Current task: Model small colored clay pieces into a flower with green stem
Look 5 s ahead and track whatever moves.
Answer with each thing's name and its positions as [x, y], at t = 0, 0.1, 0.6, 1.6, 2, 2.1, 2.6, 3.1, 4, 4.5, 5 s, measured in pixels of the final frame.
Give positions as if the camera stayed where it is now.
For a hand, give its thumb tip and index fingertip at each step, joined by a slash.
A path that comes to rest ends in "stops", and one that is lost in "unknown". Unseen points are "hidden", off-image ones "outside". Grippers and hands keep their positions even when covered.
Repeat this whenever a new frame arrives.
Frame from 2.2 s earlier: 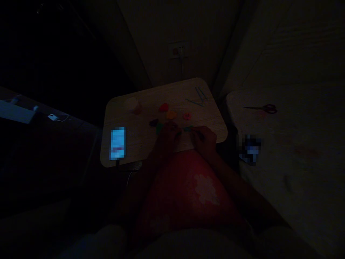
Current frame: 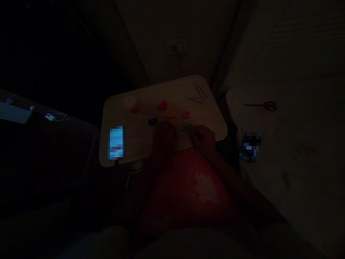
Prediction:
left hand: [176, 133]/[176, 130] [176, 134]/[176, 132] [177, 134]/[177, 133] [174, 136]/[179, 132] [177, 140]/[182, 136] stops

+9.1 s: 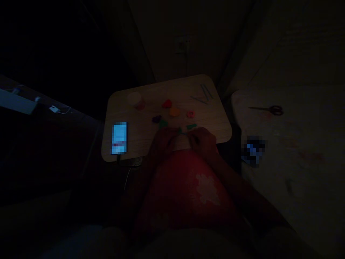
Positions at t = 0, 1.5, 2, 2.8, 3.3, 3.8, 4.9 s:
blue plastic sculpting knife: [190, 133] [190, 131] [191, 130] [202, 129] [205, 127] [208, 127] [210, 120]
left hand: [176, 138]/[180, 135] [174, 133]/[175, 126] [178, 130]/[179, 130] [183, 130]/[183, 130] [179, 127]/[179, 126] [177, 127]/[179, 129] [164, 128]/[159, 127]
right hand: [190, 135]/[188, 135] [192, 133]/[190, 133] [194, 132]/[190, 129] [193, 130]/[191, 131] [197, 127]/[193, 128] [201, 126]/[198, 128] [215, 120]/[215, 121]

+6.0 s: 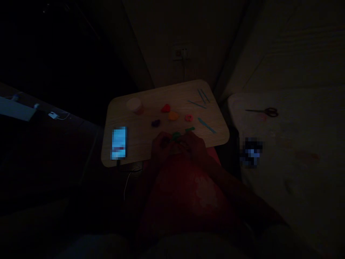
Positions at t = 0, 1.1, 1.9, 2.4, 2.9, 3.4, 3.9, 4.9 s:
small green clay bit: hidden hidden hidden hidden [181, 141] [181, 140] [182, 141] [197, 127]
left hand: [175, 141]/[171, 140] [177, 144]/[174, 145] [179, 147]/[176, 141] [180, 144]/[179, 141] [179, 141]/[177, 141] [179, 142]/[180, 141] [178, 142]/[178, 148] unknown
right hand: [176, 144]/[177, 141] [180, 141]/[179, 141] [181, 142]/[181, 139] [180, 143]/[181, 141] [183, 139]/[181, 138] [179, 142]/[179, 141] [175, 144]/[177, 146] [198, 125]/[197, 133]

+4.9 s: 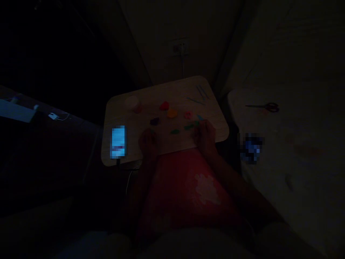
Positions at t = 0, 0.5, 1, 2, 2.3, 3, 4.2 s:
small green clay bit: [196, 124] [184, 130] [182, 132] [178, 135] [180, 135] [180, 137] [180, 138]
right hand: [197, 122]/[196, 130] [187, 130]/[182, 130] [184, 133]/[180, 129] [180, 138]/[178, 141] [180, 138]/[178, 136] [181, 139]/[176, 139] [180, 140]/[181, 137]

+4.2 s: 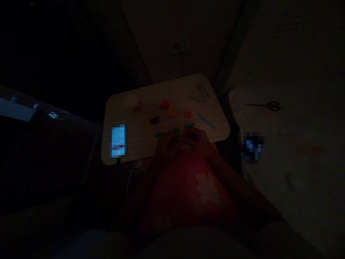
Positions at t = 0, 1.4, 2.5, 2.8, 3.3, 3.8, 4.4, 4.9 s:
left hand: [182, 142]/[180, 137] [182, 141]/[183, 135] [174, 136]/[180, 131] [180, 140]/[178, 141] [177, 138]/[180, 138] [181, 143]/[181, 139] [183, 144]/[180, 144] [181, 140]/[181, 139]
right hand: [180, 139]/[182, 137] [181, 140]/[181, 138] [187, 134]/[187, 133] [188, 134]/[187, 131] [186, 134]/[186, 133] [178, 145]/[177, 140] [178, 145]/[178, 147] [177, 146]/[181, 146]

